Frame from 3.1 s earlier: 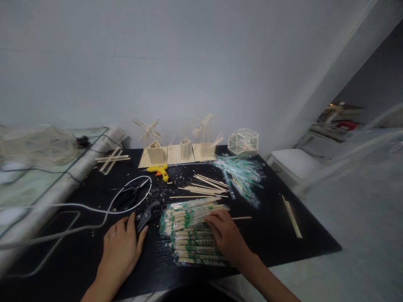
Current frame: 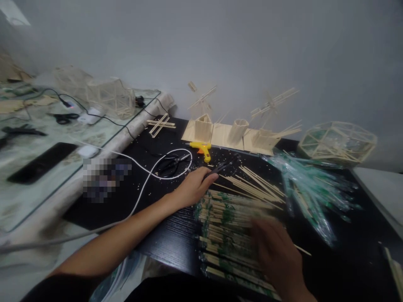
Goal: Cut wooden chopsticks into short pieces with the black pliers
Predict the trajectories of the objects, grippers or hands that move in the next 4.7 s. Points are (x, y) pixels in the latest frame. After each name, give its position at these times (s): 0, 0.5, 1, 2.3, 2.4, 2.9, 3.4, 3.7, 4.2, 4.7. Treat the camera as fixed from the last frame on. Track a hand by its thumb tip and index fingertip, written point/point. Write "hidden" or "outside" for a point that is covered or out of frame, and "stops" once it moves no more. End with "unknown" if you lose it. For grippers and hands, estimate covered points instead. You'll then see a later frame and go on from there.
black pliers: (212, 172) (225, 149) (241, 137) (196, 103) (193, 103) (211, 108) (216, 120) (213, 111) (216, 114) (220, 117)
wooden chopstick: (295, 246) (266, 145) (284, 144) (255, 131) (251, 133) (239, 159) (239, 156) (242, 152) (238, 159) (238, 161)
left hand: (217, 175)/(212, 183) (224, 158)/(223, 164) (252, 151)/(238, 161) (221, 114)/(217, 127) (217, 115)/(213, 126) (230, 131)/(218, 142) (223, 136)/(216, 139) (227, 131)/(221, 133) (228, 133)/(223, 136) (229, 133)/(222, 138)
right hand: (257, 227)/(250, 220) (273, 151)/(263, 145) (285, 149)/(285, 147) (302, 149)/(309, 155) (293, 153)/(301, 159) (248, 188)/(255, 187) (257, 178)/(256, 178) (257, 178)/(256, 176) (247, 184)/(243, 185) (248, 175)/(240, 174)

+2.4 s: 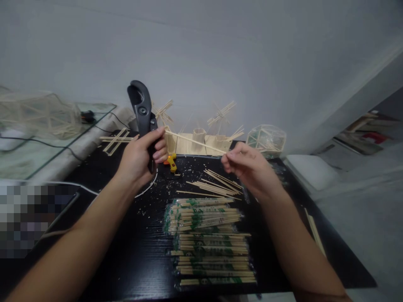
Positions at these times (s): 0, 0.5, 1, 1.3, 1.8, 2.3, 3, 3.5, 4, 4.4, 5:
black pliers: (144, 119) (162, 123) (173, 133) (168, 125) (171, 127) (175, 129) (201, 159) (200, 155) (197, 149) (195, 147) (194, 147)
wooden chopstick: (196, 142) (193, 165) (195, 162) (196, 158) (192, 165) (192, 167) (192, 179) (194, 178) stops
left hand: (166, 128)/(163, 139) (179, 142)/(170, 153) (177, 146)/(172, 150) (179, 142)/(175, 144) (179, 144)/(177, 146) (180, 144)/(176, 149) (192, 167)/(195, 163) stops
right hand: (227, 154)/(234, 157) (207, 189)/(211, 187) (214, 178)/(213, 178) (213, 178)/(212, 177) (211, 186)/(208, 187) (209, 178)/(203, 178) (196, 170)/(195, 167) (192, 175)/(190, 172) (191, 176)/(192, 177) (189, 184)/(189, 184) (190, 187)/(189, 187)

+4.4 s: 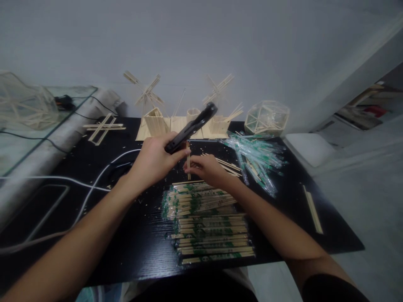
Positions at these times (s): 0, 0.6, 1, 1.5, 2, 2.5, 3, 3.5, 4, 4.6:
black pliers: (188, 131) (187, 130) (186, 130) (188, 134) (172, 152) (170, 153) (168, 155) (165, 155) (165, 161) (173, 182)
wooden chopstick: (188, 161) (188, 162) (188, 161) (188, 163) (189, 165) (188, 164) (187, 166) (186, 165) (194, 167) (194, 167)
short chopstick piece: (190, 165) (189, 164) (189, 164) (190, 165) hidden hidden hidden hidden (215, 143) hidden
left hand: (188, 151)/(185, 148) (189, 152)/(186, 148) (188, 152)/(186, 147) (190, 152)/(186, 148) (164, 158)/(159, 151) (162, 161)/(157, 153) (147, 165)/(153, 160) (147, 165)/(152, 157) (173, 165)/(169, 166) (175, 183)/(170, 188)
right hand: (185, 171)/(185, 171) (186, 174)/(185, 174) (186, 174)/(185, 174) (187, 158)/(183, 161) (188, 157)/(183, 158) (187, 158)/(183, 160) (184, 160)/(182, 162) (183, 160)/(180, 163) (216, 147)/(215, 148) (212, 153)/(212, 154)

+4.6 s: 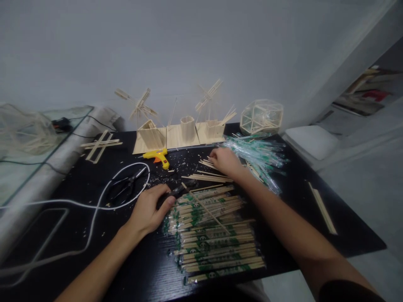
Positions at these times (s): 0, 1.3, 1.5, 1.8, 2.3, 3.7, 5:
black pliers: (171, 195) (164, 180) (163, 179) (163, 181) (166, 182) (170, 185) (173, 187)
wooden chopstick: (205, 208) (197, 186) (190, 193) (191, 170) (206, 162) (256, 133) hidden
left hand: (173, 195)/(170, 201) (165, 181)/(158, 199) (162, 183)/(167, 195) (176, 192)/(173, 198) (175, 190)/(168, 199) (178, 191)/(174, 198) (176, 192)/(172, 201)
right hand: (210, 159)/(210, 160) (188, 166)/(193, 168) (188, 158)/(192, 162) (203, 141)/(206, 145) (217, 136)/(220, 139) (273, 121)/(274, 118) (286, 121)/(279, 118)

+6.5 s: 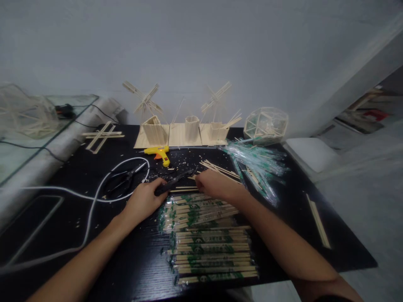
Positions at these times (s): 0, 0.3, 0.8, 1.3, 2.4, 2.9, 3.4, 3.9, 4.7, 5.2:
black pliers: (170, 184) (167, 180) (154, 170) (160, 182) (166, 180) (167, 181) (167, 180) (168, 181) (167, 179) (164, 177)
wooden chopstick: (193, 188) (192, 187) (183, 180) (177, 182) (181, 174) (181, 175) (181, 174) (181, 174) (181, 174) (182, 170)
left hand: (168, 190)/(168, 189) (168, 187)/(166, 188) (168, 182)/(166, 183) (171, 186)/(170, 190) (170, 185)/(166, 186) (169, 186)/(166, 191) (166, 188)/(166, 189) (165, 188)/(164, 191) (164, 188)/(164, 192) (167, 184)/(162, 195)
right hand: (202, 186)/(201, 190) (207, 184)/(201, 187) (203, 182)/(200, 185) (176, 183)/(177, 184) (179, 174)/(185, 185) (180, 174)/(186, 187) (180, 174)/(184, 186) (180, 174)/(184, 185) (181, 173)/(179, 183) (182, 169)/(179, 177)

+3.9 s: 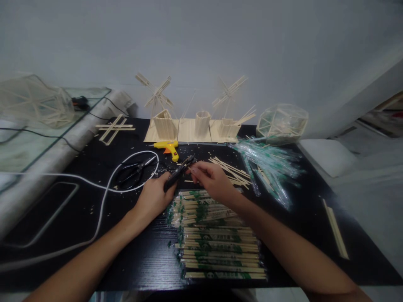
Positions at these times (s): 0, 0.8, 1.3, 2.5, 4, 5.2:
black pliers: (177, 175) (177, 174) (173, 172) (175, 183) (180, 180) (150, 159)
wooden chopstick: (191, 169) (191, 169) (193, 165) (194, 175) (288, 150) (183, 174)
left hand: (174, 182)/(173, 186) (173, 182)/(173, 186) (176, 179)/(171, 189) (173, 186)/(170, 186) (174, 186)/(171, 185) (169, 165)/(169, 171)
right hand: (191, 169)/(195, 181) (191, 168)/(190, 178) (193, 165)/(189, 172) (194, 176)/(195, 178) (298, 128)/(303, 129) (195, 193)/(183, 179)

